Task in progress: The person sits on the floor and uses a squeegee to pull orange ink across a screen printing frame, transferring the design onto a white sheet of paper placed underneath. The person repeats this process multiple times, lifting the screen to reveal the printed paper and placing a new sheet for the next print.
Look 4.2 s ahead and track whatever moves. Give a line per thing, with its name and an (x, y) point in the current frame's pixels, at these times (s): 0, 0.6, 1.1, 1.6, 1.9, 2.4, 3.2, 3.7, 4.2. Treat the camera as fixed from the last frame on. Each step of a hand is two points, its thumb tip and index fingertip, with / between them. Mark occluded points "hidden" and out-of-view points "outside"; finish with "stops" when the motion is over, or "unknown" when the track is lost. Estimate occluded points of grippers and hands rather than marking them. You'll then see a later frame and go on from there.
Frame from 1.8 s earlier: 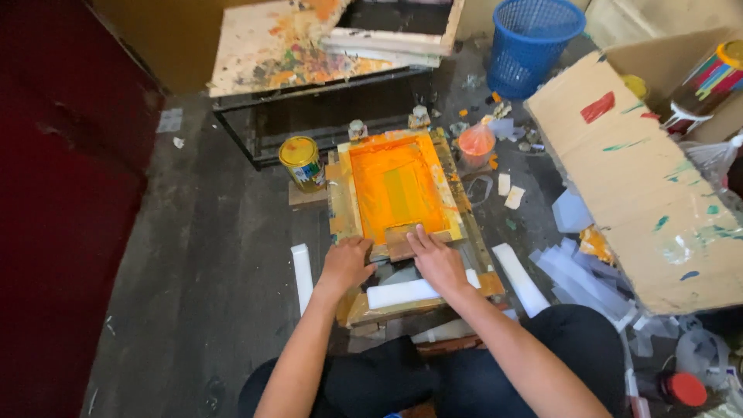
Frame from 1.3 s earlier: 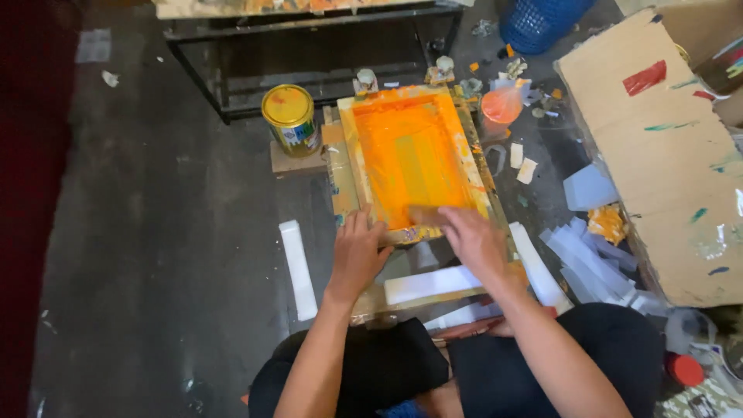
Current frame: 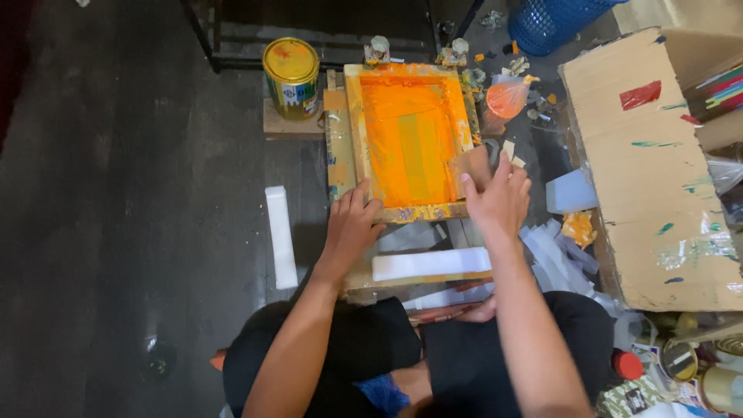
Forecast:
wooden printing screen with orange ink: (410, 143) (419, 133) (421, 131) (413, 140) stops
translucent white strip: hidden (424, 219) (420, 218) (423, 286) (414, 308) (321, 241) (287, 231) (285, 223) (285, 219)
left hand: (382, 227)/(378, 208) (390, 211)/(383, 192) (389, 211)/(379, 190) (383, 225)/(379, 206) (378, 227)/(380, 209) (327, 250)/(325, 250) (286, 254)/(278, 258) (293, 228)/(260, 216) (289, 232)/(272, 223)
right hand: (468, 177)/(507, 155) (426, 236)/(426, 225) (415, 223)/(421, 230) (448, 339)/(452, 337) (475, 347)/(472, 347) (338, 211)/(340, 206) (268, 181)/(278, 185) (273, 190)/(274, 182) (273, 189)/(274, 184)

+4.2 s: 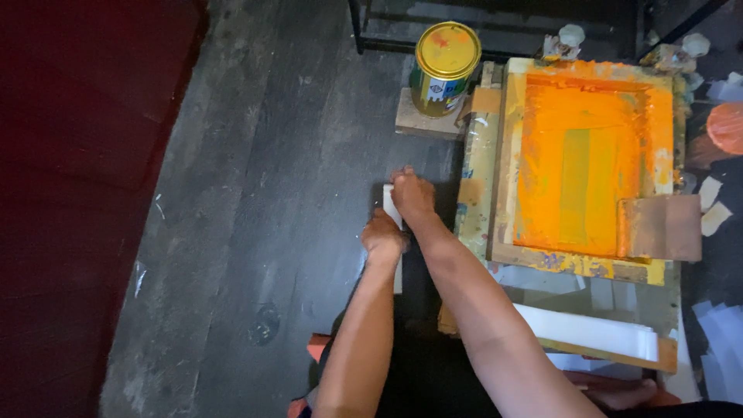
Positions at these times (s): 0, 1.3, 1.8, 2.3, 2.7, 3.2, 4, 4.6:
translucent white strip: (395, 218) (392, 240) stops
translucent white strip: hidden (590, 352) (599, 355) (599, 356) (645, 400) (649, 413) (687, 407) (610, 322)
left hand: (398, 236)/(383, 223) (563, 367)/(562, 340) (576, 365)/(578, 346) (559, 360)/(564, 330) (629, 390)/(620, 339) (629, 318)/(628, 291) (536, 279)/(542, 260) (553, 276)/(553, 250)
right hand: (393, 189)/(395, 184) (618, 380)/(624, 350) (622, 372)/(631, 347) (633, 371)/(638, 349) outside/(672, 408) outside outside (627, 366)/(626, 357)

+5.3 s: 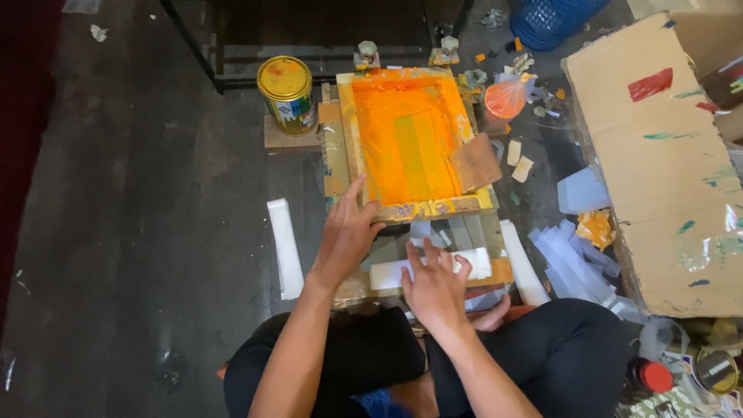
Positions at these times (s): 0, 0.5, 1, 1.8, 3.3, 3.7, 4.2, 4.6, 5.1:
wooden squeegee: (476, 163) (476, 163) (476, 163) (476, 163) (418, 134) (411, 133) (423, 198) (427, 214) (426, 214)
left hand: (384, 225)/(379, 206) (384, 225)/(379, 207) (381, 231)/(378, 212) (382, 233)/(378, 216) (416, 130)/(419, 127) (396, 134)/(406, 131) (410, 205)/(415, 206) (416, 221)/(419, 221) (425, 226)/(425, 218)
right hand: (405, 269)/(410, 247) (409, 264)/(411, 238) (406, 273)/(413, 238) (412, 284)/(412, 244) (436, 139)/(431, 131) (433, 131)/(424, 130) (452, 204)/(444, 206) (453, 224)/(441, 222) (448, 227)/(435, 213)

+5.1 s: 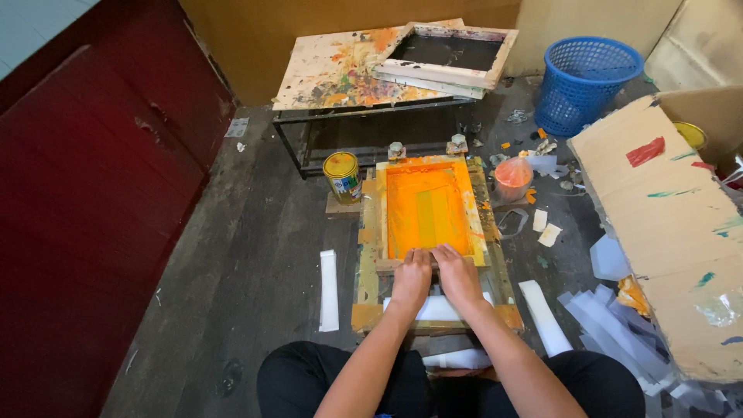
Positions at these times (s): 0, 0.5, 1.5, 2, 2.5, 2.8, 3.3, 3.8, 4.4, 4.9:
wooden squeegee: (432, 258) (430, 258) (423, 216) (422, 194) (426, 228) (431, 250) (429, 261) (428, 264) (429, 260) (430, 256)
left hand: (423, 262)/(424, 256) (424, 264)/(426, 255) (416, 218)/(423, 207) (412, 196)/(418, 184) (417, 234)/(422, 230) (420, 254)/(422, 255) (423, 271)/(423, 259) (422, 280)/(424, 256) (424, 271)/(427, 251) (424, 264)/(425, 254)
right hand: (442, 264)/(432, 252) (439, 265)/(431, 249) (432, 221)/(424, 207) (431, 197)/(422, 186) (437, 229)/(428, 230) (445, 257)/(435, 255) (438, 261)/(428, 252) (442, 267)/(430, 254) (438, 260)/(433, 256) (441, 256)/(429, 247)

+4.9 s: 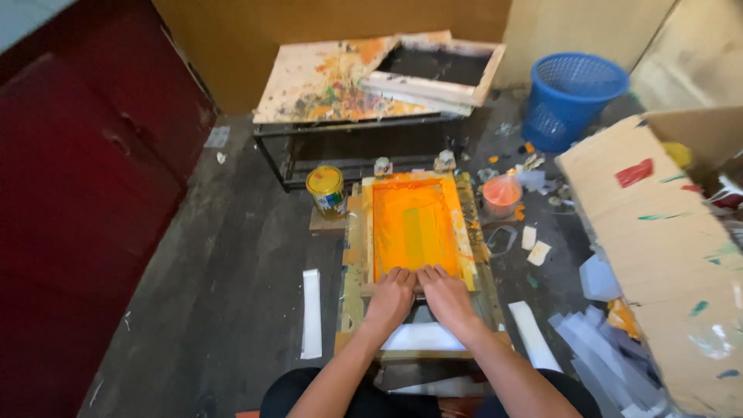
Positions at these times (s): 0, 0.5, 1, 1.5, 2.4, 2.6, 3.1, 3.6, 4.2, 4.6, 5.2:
wooden squeegee: (418, 282) (410, 262) (403, 210) (408, 249) (409, 287) (408, 285) (410, 284) (411, 255) (406, 215) (408, 235) (412, 284)
left hand: (412, 290)/(414, 278) (399, 270)/(401, 268) (394, 213)/(400, 200) (396, 252)/(404, 249) (400, 296)/(407, 274) (398, 296)/(407, 274) (399, 293)/(406, 271) (403, 256)/(408, 243) (397, 215)/(401, 203) (400, 237)/(402, 231) (399, 290)/(404, 284)
right hand: (430, 282)/(417, 272) (426, 258)/(404, 253) (416, 211)/(403, 201) (422, 251)/(408, 248) (431, 296)/(411, 274) (432, 296)/(411, 273) (434, 294)/(412, 272) (428, 257)/(410, 244) (419, 215)/(406, 204) (422, 234)/(409, 229) (427, 293)/(411, 277)

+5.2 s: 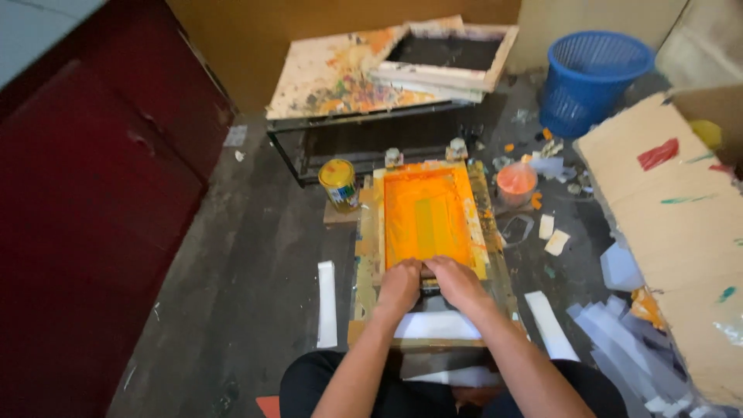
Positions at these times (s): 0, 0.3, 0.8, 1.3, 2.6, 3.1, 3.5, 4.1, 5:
wooden squeegee: (425, 272) (426, 273) (425, 270) (426, 269) (423, 220) (426, 261) (428, 272) (427, 272) (418, 211)
left hand: (413, 278)/(417, 273) (417, 282)/(420, 264) (421, 283)/(421, 259) (421, 278)/(421, 257) (413, 226)/(418, 223) (411, 269)/(418, 269) (417, 284)/(420, 260) (424, 285)/(421, 260) (410, 213)/(413, 201)
right hand: (441, 281)/(424, 265) (445, 292)/(426, 263) (444, 283)/(426, 260) (442, 272)/(425, 257) (444, 220)/(423, 216) (444, 263)/(423, 257) (446, 279)/(427, 261) (443, 283)/(425, 259) (433, 212)/(418, 202)

